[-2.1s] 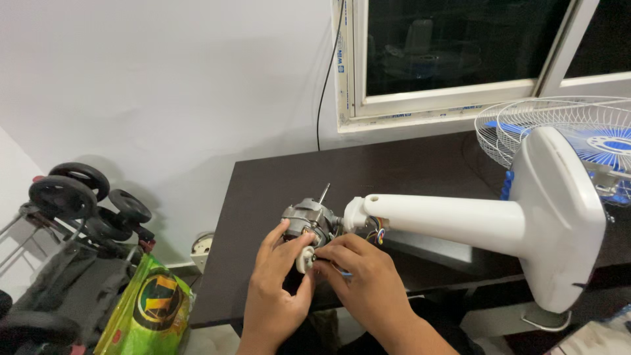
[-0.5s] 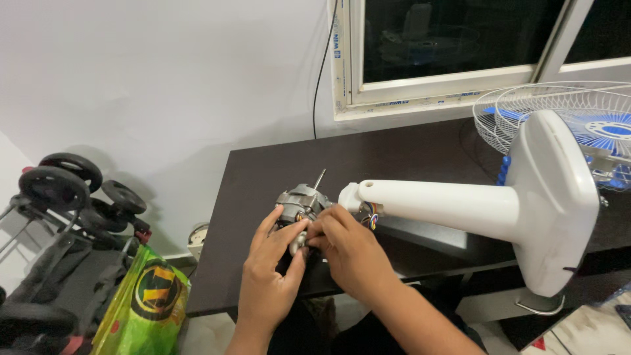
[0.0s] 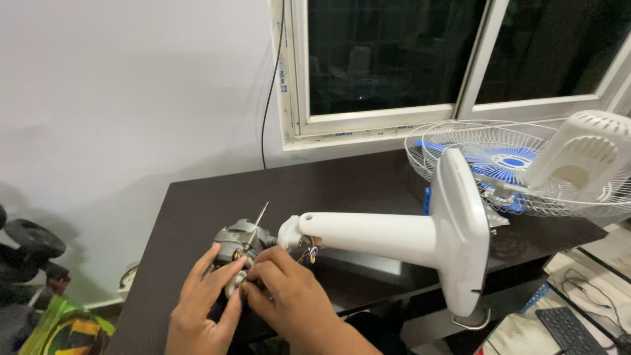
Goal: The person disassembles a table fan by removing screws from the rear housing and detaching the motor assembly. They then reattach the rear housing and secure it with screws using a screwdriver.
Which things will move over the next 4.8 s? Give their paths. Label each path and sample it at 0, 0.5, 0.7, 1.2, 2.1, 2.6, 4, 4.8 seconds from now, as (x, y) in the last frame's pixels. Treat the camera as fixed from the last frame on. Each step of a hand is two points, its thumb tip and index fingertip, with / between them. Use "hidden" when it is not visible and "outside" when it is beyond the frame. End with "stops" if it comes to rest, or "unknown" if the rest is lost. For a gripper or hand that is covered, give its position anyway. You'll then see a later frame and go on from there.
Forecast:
white table fan stand with exposed motor: (385, 238) (386, 236) (388, 235) (385, 234) (377, 237) (381, 235) (355, 200) (348, 204)
left hand: (238, 293)/(243, 263) (241, 290)/(243, 262) (244, 290)/(246, 261) (246, 292)/(246, 267) (240, 297)/(238, 270) (244, 297)/(250, 266) (253, 294)/(250, 259) (234, 269)/(195, 237)
right hand: (243, 289)/(253, 278) (246, 301)/(251, 290) (251, 294)/(259, 286) (418, 267)/(411, 258) (521, 228)/(524, 220) (508, 232)/(500, 217) (416, 229)/(445, 209) (272, 294)/(276, 283)

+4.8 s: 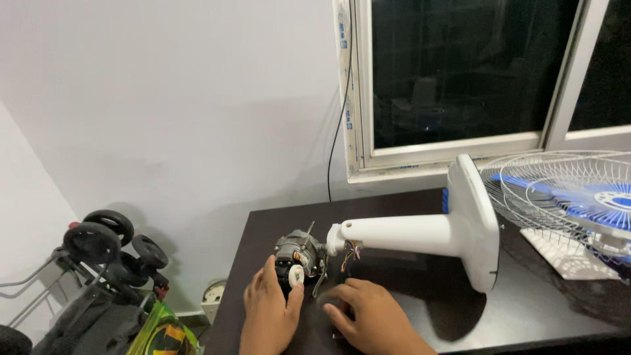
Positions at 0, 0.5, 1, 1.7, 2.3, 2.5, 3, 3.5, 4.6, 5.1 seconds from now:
white table fan stand with exposed motor: (406, 234) (418, 243) (436, 249) (432, 250) (436, 252) stops
thin blue hacksaw blade: (351, 325) (351, 329) (347, 330) (339, 300) (334, 278) (336, 273) (327, 274) (331, 275) (331, 277) (332, 279)
left hand: (298, 284)/(268, 252) (298, 285)/(281, 257) (301, 275)/(285, 256) (296, 271)/(285, 257) (298, 268)/(287, 256) (298, 267)/(286, 254) (293, 268)/(282, 256) (294, 269)/(285, 259) (298, 271)/(285, 261) (301, 273)/(291, 264)
right hand: (330, 311)/(334, 301) (351, 334)/(353, 323) (342, 351)/(350, 336) (336, 292)/(337, 300) (325, 281)/(317, 277) (320, 276)/(313, 275) (323, 274)/(311, 277) (326, 272)/(315, 275) (327, 271)/(322, 290) (323, 277)/(320, 291)

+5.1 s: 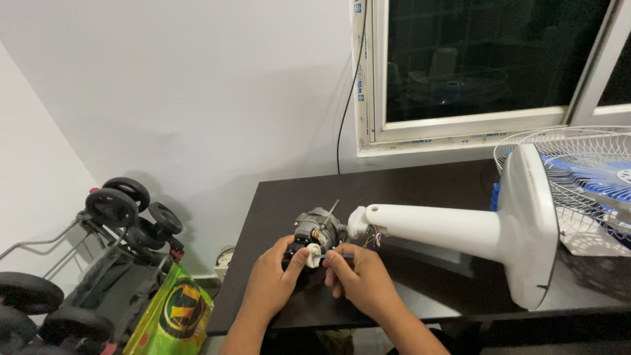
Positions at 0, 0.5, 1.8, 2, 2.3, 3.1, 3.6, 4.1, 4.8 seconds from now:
right hand: (329, 253)/(326, 267) (328, 256)/(327, 270) (332, 248)/(337, 269) (330, 251)/(333, 267) (327, 255)/(328, 264) (335, 247)/(338, 271) (330, 252)/(334, 269) (336, 245)/(340, 274) (330, 254)/(331, 263)

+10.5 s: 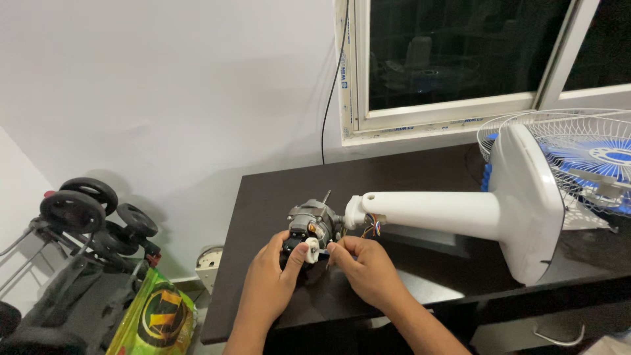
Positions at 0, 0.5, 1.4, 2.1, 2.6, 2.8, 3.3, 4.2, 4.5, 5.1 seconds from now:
thin blue hacksaw blade: (328, 251) (326, 251) hidden (326, 250) hidden hidden hidden hidden hidden (327, 277)
right hand: (330, 246)/(334, 266) (327, 249)/(330, 265) (323, 252)/(324, 254) (328, 252)/(329, 256) (317, 255)/(319, 250) (311, 253)/(319, 250) stops

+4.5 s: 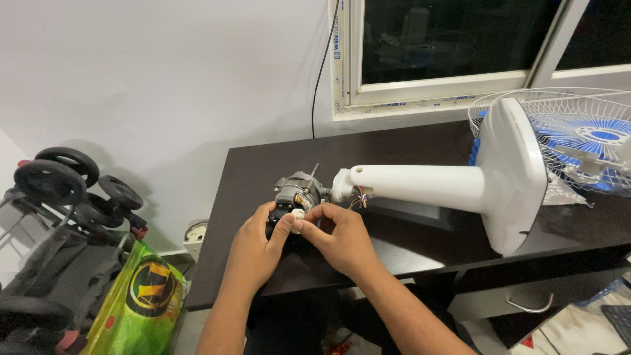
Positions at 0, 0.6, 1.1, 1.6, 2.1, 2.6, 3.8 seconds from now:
white table fan stand with exposed motor: (432, 186) (433, 186) (433, 186) (432, 186) (431, 187) (432, 188) (420, 192)
thin blue hacksaw blade: hidden (315, 249) (314, 250) (316, 251) (310, 251) (313, 253) (341, 264)
left hand: (292, 214)/(275, 207) (292, 215)/(275, 206) (291, 215)/(277, 208) (290, 215)/(276, 208) (290, 216)/(276, 207) (290, 215)/(276, 208) (277, 227)/(265, 217)
right hand: (299, 224)/(305, 226) (299, 223)/(305, 226) (299, 223)/(305, 226) (298, 225)/(306, 227) (299, 228)/(304, 225) (298, 227)/(305, 226) (359, 241)/(366, 240)

